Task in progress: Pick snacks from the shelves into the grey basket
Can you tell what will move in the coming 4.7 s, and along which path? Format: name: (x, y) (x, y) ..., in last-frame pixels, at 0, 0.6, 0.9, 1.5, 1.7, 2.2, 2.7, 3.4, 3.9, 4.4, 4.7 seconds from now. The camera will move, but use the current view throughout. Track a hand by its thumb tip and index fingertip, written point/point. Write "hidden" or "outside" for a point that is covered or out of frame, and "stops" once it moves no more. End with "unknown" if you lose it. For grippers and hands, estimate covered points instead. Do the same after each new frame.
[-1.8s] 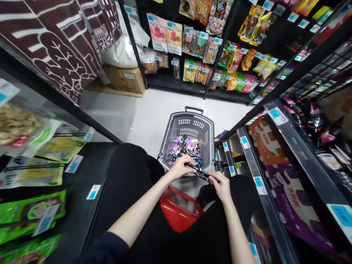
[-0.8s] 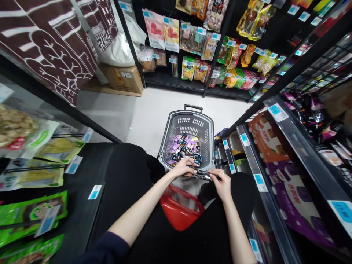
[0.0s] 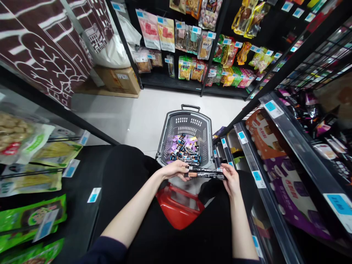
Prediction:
black snack stick packet: (205, 174) (202, 162) (198, 161) (187, 160) (189, 160) (189, 160) hidden hidden hidden hidden hidden
black snack stick packet: hidden hidden hidden hidden hidden outside (231, 162) (201, 169) (201, 170) (201, 165) (203, 164)
left hand: (190, 172)/(192, 173) (189, 157)/(186, 161) (183, 155)/(181, 161) (179, 163)/(177, 163) (181, 164)/(179, 161) (182, 165)/(181, 161) (187, 155)/(190, 142) (193, 169)/(194, 166) (196, 168)/(190, 170) (191, 165)/(192, 158) (187, 164)/(192, 153)
right hand: (223, 169)/(223, 165) (219, 166)/(218, 165) (215, 164)/(215, 170) (218, 150)/(217, 151) (319, 158)/(314, 156) outside (255, 169)/(251, 175) (213, 173)/(213, 171) (210, 171)/(216, 176) (215, 169)/(218, 165) (222, 168)/(222, 162)

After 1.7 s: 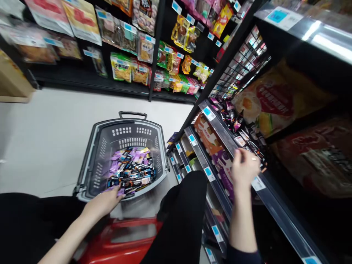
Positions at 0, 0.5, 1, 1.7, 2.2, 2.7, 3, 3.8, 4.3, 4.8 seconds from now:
black snack stick packet: hidden (257, 142) (179, 173) (148, 191) (149, 192) (148, 187) (149, 185) (149, 186) (146, 184) (138, 185)
left hand: (123, 193)/(121, 189) (124, 194)/(123, 189) (121, 182)/(128, 163) (137, 196)/(139, 191) (141, 193)/(134, 197) (133, 191)/(135, 181) (124, 193)/(133, 176) (128, 184)/(121, 193) (123, 181)/(119, 190) (116, 197)/(116, 191)
right hand: (236, 151)/(235, 149) (275, 153)/(272, 155) (199, 173)/(197, 179) (164, 190)/(164, 188) (160, 190)/(169, 191) (165, 185)/(170, 178) (172, 182)/(173, 175) (168, 181)/(170, 183) (166, 177)/(169, 183) (167, 167)/(166, 170)

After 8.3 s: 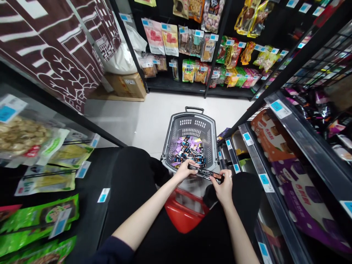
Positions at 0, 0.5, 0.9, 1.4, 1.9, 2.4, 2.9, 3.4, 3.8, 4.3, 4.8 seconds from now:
black snack stick packet: (205, 173) (206, 172) (205, 170) (208, 169) (210, 167) (207, 168) (207, 171) (206, 171) (200, 167) (194, 163) (194, 163)
left hand: (199, 172)/(194, 164) (195, 172)/(196, 164) (197, 170)/(197, 164) (195, 168)/(197, 162) (194, 166)/(196, 155) (192, 168)/(194, 159) (194, 161)/(195, 164) (194, 162)/(195, 166) unknown
right hand: (213, 176)/(217, 176) (218, 174)/(221, 170) (220, 176)/(221, 173) (221, 175)/(221, 171) (226, 172)/(226, 166) (219, 179)/(219, 169) (222, 172)/(223, 178) (222, 170)/(220, 168) (225, 172)/(224, 172) outside outside

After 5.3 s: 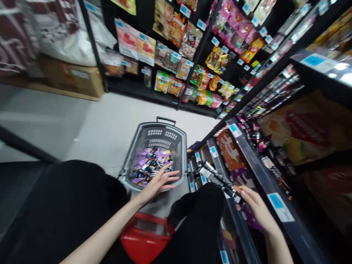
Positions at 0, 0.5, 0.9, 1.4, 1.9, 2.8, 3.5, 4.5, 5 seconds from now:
black snack stick packet: (220, 181) (176, 186) (178, 186) (177, 188) (177, 186) (169, 201) (180, 182) (171, 174) (166, 177)
left hand: (167, 174)/(172, 163) (166, 184)/(169, 177) (168, 186)/(169, 183) (172, 186)/(166, 188) (168, 185)/(167, 179) (173, 200)/(171, 202) (165, 184)/(167, 178) (157, 173)/(149, 182) (158, 182)/(157, 178)
right hand: (240, 191)/(233, 190) (192, 187)/(191, 179) (191, 189)/(189, 184) (187, 187)/(190, 192) (188, 187)/(191, 183) (184, 190)/(183, 185) (197, 184)/(196, 178) (197, 180)/(194, 180) (294, 184)/(291, 183)

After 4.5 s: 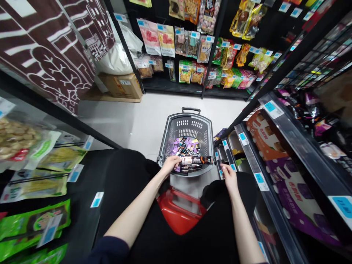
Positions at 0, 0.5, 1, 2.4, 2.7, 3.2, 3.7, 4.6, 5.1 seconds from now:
black snack stick packet: hidden hidden (347, 161) (199, 170) (198, 172) (196, 170) (199, 169) (203, 167) (200, 163)
left hand: (183, 159)/(177, 165) (186, 166)/(185, 163) (186, 173)/(188, 170) (193, 173)/(194, 167) (191, 173)/(191, 169) (192, 168)/(188, 166) (188, 168)/(184, 162) (187, 168)/(192, 160) (188, 164)/(188, 160)
right hand: (221, 167)/(219, 167) outside outside (214, 167)/(212, 164) (212, 170)/(211, 168) (207, 170)/(214, 174) (206, 170)/(215, 170) (220, 166)/(219, 163) (213, 167)/(212, 164)

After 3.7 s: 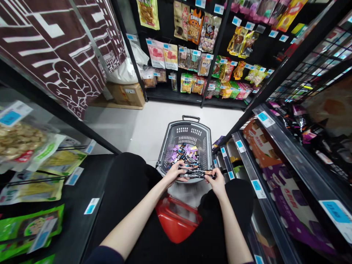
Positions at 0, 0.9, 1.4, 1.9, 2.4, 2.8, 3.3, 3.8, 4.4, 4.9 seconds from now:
black snack stick packet: (198, 173) (202, 171) (199, 167) (198, 172) (192, 168) (195, 169) hidden hidden hidden hidden
black snack stick packet: hidden hidden hidden hidden hidden hidden (316, 159) (196, 174) (196, 177) (198, 177)
left hand: (188, 172)/(184, 166) (187, 171)/(191, 164) (188, 168)/(188, 164) (186, 165)/(179, 172) (183, 168)/(182, 170) unknown
right hand: (205, 175)/(214, 175) (219, 171)/(218, 168) (212, 172)/(211, 169) (215, 167)/(216, 177) (233, 163)/(230, 164) outside outside/(341, 180) (211, 174)/(210, 168) (208, 180)/(208, 177) (210, 179)/(210, 180)

